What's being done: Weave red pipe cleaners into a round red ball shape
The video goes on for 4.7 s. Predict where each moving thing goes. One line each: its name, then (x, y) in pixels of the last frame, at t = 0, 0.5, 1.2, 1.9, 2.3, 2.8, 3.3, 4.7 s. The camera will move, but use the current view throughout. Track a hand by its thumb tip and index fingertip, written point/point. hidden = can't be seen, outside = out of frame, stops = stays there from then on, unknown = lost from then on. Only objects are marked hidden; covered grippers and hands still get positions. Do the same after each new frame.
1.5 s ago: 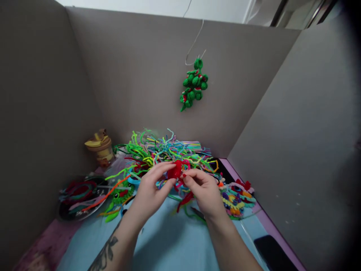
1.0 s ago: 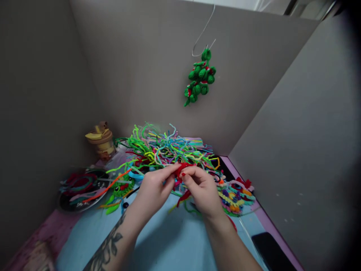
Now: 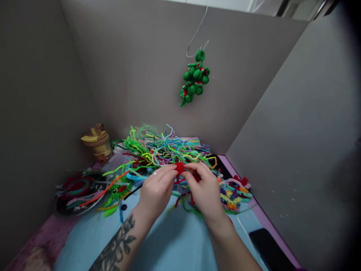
red woven pipe cleaner ball: (179, 169) (179, 167) (177, 167) (174, 176) (170, 174) stops
left hand: (173, 177)/(179, 173) (174, 177)/(179, 171) (175, 179)/(184, 174) (181, 183)/(182, 165) (176, 177)/(179, 166) (178, 177)/(177, 165) stops
right hand: (185, 171)/(182, 168) (182, 172)/(180, 175) (184, 171)/(180, 173) (186, 176)/(183, 181) (178, 178)/(179, 176) (183, 175)/(180, 173) (184, 175)/(180, 173) (184, 175)/(196, 171)

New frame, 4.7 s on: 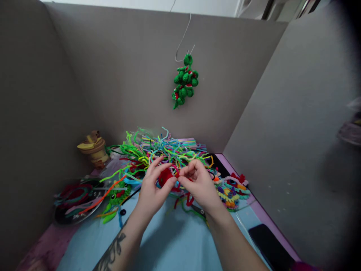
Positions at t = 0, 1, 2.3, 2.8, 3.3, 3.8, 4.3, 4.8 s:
red woven pipe cleaner ball: (167, 175) (168, 175) (168, 166) (167, 170) (167, 168) (168, 165) (171, 166) (177, 163)
left hand: (172, 177)/(173, 166) (173, 180)/(178, 176) (174, 174)/(159, 158) (168, 170)/(159, 159) (171, 174)/(159, 159) (170, 171)/(158, 160) (170, 170)/(159, 160) (167, 171)/(159, 161)
right hand: (179, 177)/(189, 172) (180, 176)/(190, 176) (180, 172)/(192, 173) (177, 174)/(179, 174) (180, 175)/(174, 172) (179, 176)/(174, 174) (182, 170)/(180, 171) (186, 167)/(183, 172)

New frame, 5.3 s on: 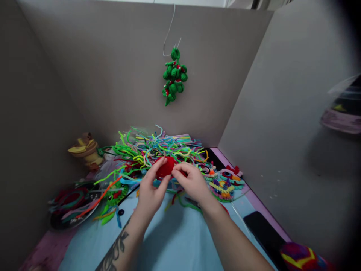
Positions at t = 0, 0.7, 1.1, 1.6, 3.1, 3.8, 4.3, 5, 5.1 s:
red woven pipe cleaner ball: (165, 166) (168, 161) (165, 164) (154, 161) (164, 167) (155, 164) (159, 167) stops
left hand: (170, 177)/(165, 160) (165, 174)/(162, 158) (166, 174)/(167, 161) (156, 169)/(156, 162) (168, 183)/(170, 172) (158, 173)/(159, 160) (164, 176)/(165, 162) (160, 177)/(166, 164) (158, 177)/(165, 164)
right hand: (174, 171)/(172, 175) (176, 167)/(175, 172) (175, 169)/(173, 174) (175, 170)/(173, 167) (180, 168)/(184, 164) (186, 162)/(196, 160) (171, 177)/(164, 174) (169, 181)/(161, 181) (164, 192)/(156, 195)

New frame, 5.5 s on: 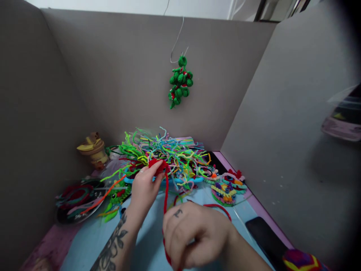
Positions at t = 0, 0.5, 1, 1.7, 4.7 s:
red woven pipe cleaner ball: (158, 166) (169, 166) (169, 165) (168, 166) (159, 166)
left hand: (162, 173)/(162, 162) (172, 180)/(173, 167) (168, 174)/(169, 169) (172, 181)/(177, 177) (157, 172)/(157, 164)
right hand: outside (180, 170)/(179, 166) (179, 173)/(179, 173) (180, 169)/(178, 171) (179, 177)/(177, 174)

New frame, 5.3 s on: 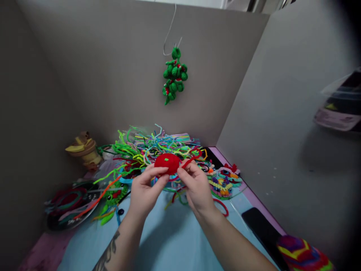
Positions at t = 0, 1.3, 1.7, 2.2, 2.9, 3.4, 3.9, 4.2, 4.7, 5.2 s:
red woven pipe cleaner ball: (167, 164) (176, 161) (166, 164) (149, 157) (145, 157) (151, 160) (160, 166) (160, 165) (154, 162) (157, 163)
left hand: (167, 176)/(167, 170) (170, 178)/(168, 167) (170, 175)/(166, 166) (151, 165)/(145, 159) (144, 166)/(139, 158) (153, 171)/(151, 164) (157, 178)/(158, 171) (161, 177)/(161, 170) (157, 173)/(155, 165) (159, 173)/(156, 166)
right hand: (178, 168)/(179, 173) (188, 159)/(190, 160) (178, 165)/(180, 165) (174, 173)/(175, 179) (184, 168)/(177, 168) (186, 163)/(184, 161) (179, 168)/(177, 169) (171, 172)/(174, 178) (167, 184)/(164, 182) outside

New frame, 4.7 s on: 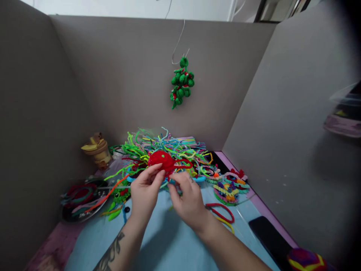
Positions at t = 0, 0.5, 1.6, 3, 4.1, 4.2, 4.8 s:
red woven pipe cleaner ball: (161, 163) (164, 163) (167, 165) (164, 161) (176, 161) stops
left hand: (164, 173)/(161, 165) (165, 173)/(162, 167) (171, 179)/(170, 175) (166, 173)/(162, 169) (171, 176)/(164, 165) (171, 177)/(166, 168) (166, 177)/(166, 173)
right hand: (173, 184)/(170, 182) (149, 263)/outside (177, 171)/(176, 167) (171, 181)/(170, 175) (183, 166)/(185, 174) stops

